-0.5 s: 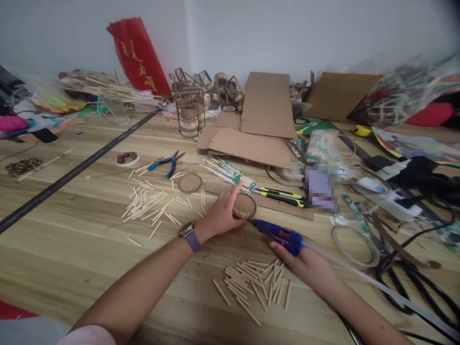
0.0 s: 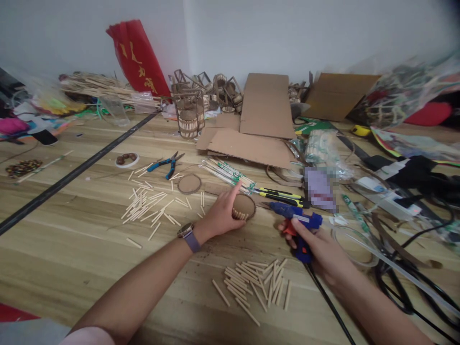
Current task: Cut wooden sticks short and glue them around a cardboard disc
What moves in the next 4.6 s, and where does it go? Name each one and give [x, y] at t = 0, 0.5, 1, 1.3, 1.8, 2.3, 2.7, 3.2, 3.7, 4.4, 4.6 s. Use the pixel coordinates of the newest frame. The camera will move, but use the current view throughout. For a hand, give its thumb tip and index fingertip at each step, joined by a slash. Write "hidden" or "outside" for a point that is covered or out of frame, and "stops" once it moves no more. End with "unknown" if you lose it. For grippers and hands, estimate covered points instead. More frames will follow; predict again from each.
right hand: [287, 220]/[282, 227] [303, 225]/[316, 244] [274, 274]/[270, 288] [276, 270]/[271, 285] [257, 220]/[253, 224] [253, 218]/[248, 221] stops

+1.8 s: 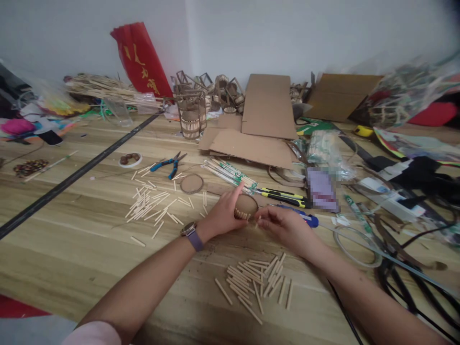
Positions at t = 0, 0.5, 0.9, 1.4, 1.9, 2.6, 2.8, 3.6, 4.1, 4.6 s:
short wooden stick: [257, 221] [251, 218] stops
right hand: [260, 220]/[255, 224] [255, 217]/[251, 220] [255, 218]/[249, 219] [256, 218]/[251, 219] [256, 217]/[253, 220] [256, 217]/[254, 220] [256, 217]/[253, 220] [255, 218]/[253, 220] [256, 218]/[249, 212] [297, 223]/[310, 237]

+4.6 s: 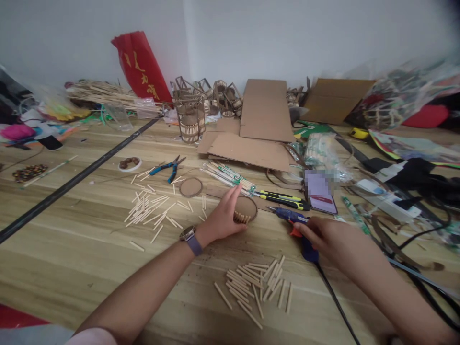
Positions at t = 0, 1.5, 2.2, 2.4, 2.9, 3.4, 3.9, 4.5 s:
blue hot glue gun: [299, 219] [296, 228] [292, 241] [289, 242] [286, 240] stops
right hand: [295, 225]/[308, 239] [284, 238]/[285, 235] [277, 243]/[272, 240] stops

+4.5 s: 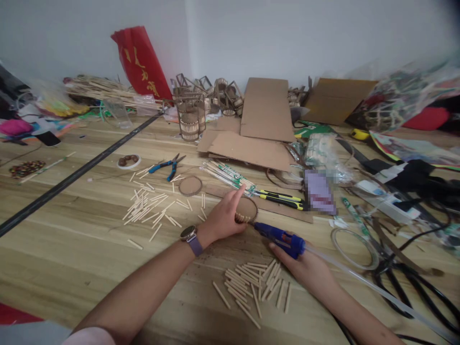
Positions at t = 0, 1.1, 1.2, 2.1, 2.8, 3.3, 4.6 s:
blue hot glue gun: [285, 241] [285, 241] [285, 241] [303, 222] stops
short wooden stick: hidden hidden hidden hidden [276, 262] [261, 219] [251, 221]
right hand: [273, 243]/[271, 242] [273, 243]/[271, 242] [273, 243]/[271, 243] [316, 228]/[325, 244] [289, 260]/[272, 255] [262, 222]/[258, 228] [252, 222]/[249, 228]

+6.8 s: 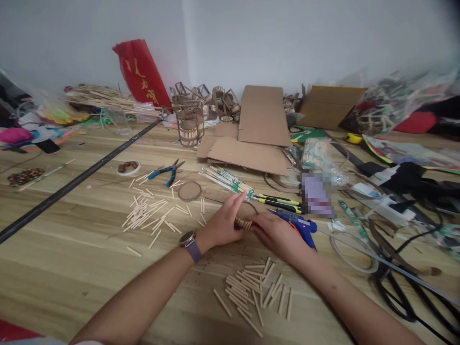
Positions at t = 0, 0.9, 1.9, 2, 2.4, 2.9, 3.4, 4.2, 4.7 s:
blue hot glue gun: [301, 225] [302, 227] [299, 244] [296, 244] [291, 244] [286, 243] stops
right hand: [254, 225]/[247, 223] [304, 239]/[304, 241] [285, 247]/[280, 246] [282, 248]/[275, 242] [278, 248]/[271, 243] [275, 247]/[269, 243] stops

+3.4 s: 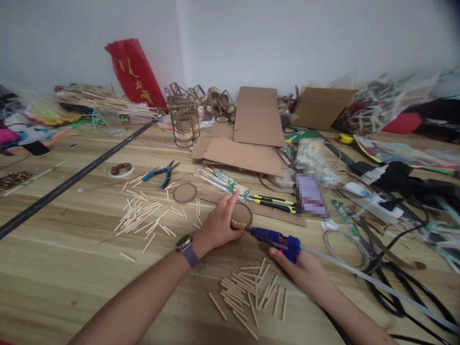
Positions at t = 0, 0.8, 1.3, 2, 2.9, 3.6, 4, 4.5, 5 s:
blue hot glue gun: [281, 243] [281, 243] [280, 244] [303, 227] [298, 230] stops
right hand: [270, 247]/[264, 244] [269, 248]/[264, 243] [269, 248]/[265, 245] [297, 229]/[293, 231] [249, 262]/[245, 268] [252, 228]/[251, 231] [249, 228]/[247, 232] stops

